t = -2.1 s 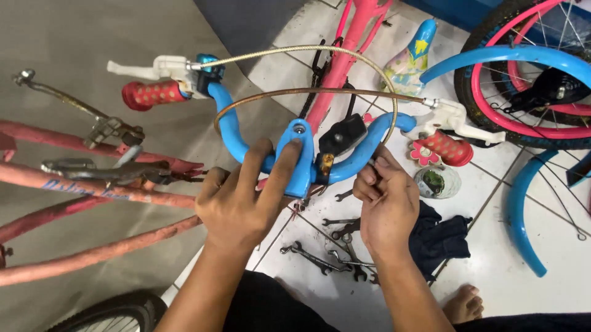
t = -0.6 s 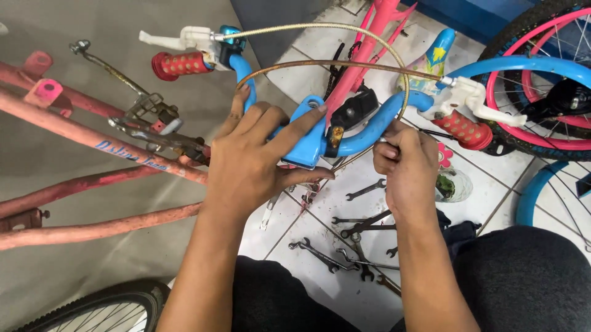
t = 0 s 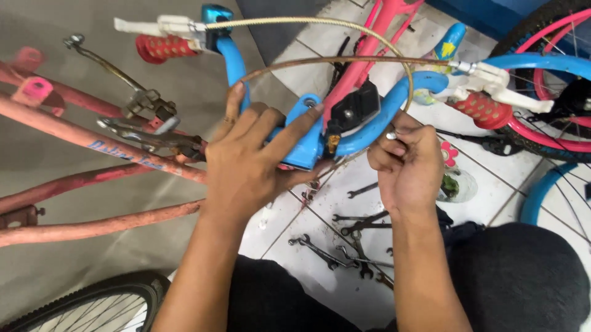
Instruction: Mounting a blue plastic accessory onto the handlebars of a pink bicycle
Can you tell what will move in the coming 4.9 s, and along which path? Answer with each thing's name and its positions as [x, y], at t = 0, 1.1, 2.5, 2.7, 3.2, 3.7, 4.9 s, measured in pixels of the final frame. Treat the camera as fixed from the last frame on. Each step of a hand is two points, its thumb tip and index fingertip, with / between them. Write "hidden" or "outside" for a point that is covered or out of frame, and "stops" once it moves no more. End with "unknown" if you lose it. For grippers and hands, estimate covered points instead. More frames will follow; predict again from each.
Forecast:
small metal socket tool: [392, 137] hidden hidden hidden hidden [429, 127] hidden
left hand: [330, 158]/[314, 105] [334, 163]/[322, 103] [325, 151]/[304, 101] [318, 149]/[302, 102] [300, 158]/[295, 101] [299, 141]/[296, 103] [297, 124]/[309, 100]
right hand: [406, 133]/[392, 124] [410, 154]/[391, 135] [419, 60]/[404, 53] [425, 63]/[407, 57] [435, 90]/[408, 108] [439, 90]/[416, 108] [459, 100]/[390, 108]

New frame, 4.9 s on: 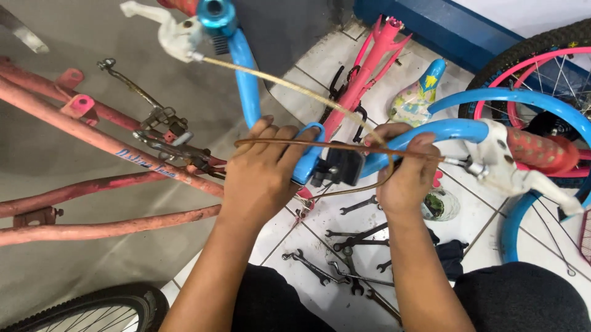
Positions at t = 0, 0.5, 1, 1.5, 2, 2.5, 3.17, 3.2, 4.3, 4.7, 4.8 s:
small metal socket tool: hidden hidden hidden [402, 223] [361, 212] [321, 199] [314, 196] [314, 196] [347, 184] [354, 188] [355, 185]
left hand: [302, 149]/[314, 130] [298, 141]/[310, 128] [303, 153]/[308, 129] [306, 163]/[320, 133] [309, 161]/[315, 131] [309, 162]/[310, 132] [307, 170]/[310, 134] [308, 172]/[311, 134] [298, 172]/[315, 131] stops
right hand: [436, 136]/[380, 139] [419, 132]/[382, 149] [417, 163]/[388, 167] [424, 205]/[400, 205] [372, 214]/[361, 189] [332, 201]/[319, 200] [324, 193]/[309, 190] [324, 193]/[309, 189] [358, 182]/[341, 181] [361, 179]/[356, 184] [362, 178]/[351, 170]

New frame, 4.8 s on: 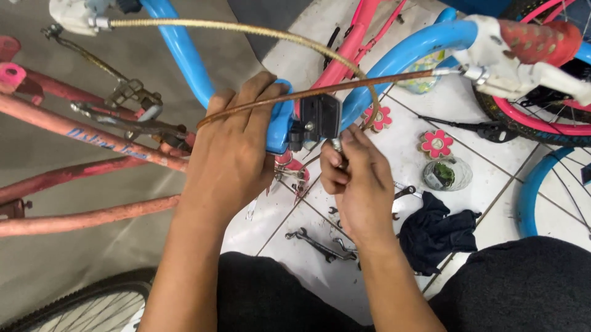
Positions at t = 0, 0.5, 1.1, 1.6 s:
small metal socket tool: [338, 149] [309, 154] [331, 173] [338, 148]
left hand: [271, 137]/[282, 86] [270, 126]/[280, 76] [261, 125]/[272, 72] [267, 145]/[272, 85]
right hand: [346, 141]/[333, 132] [319, 153]/[307, 144] [348, 153]/[325, 165] [282, 160]/[331, 144]

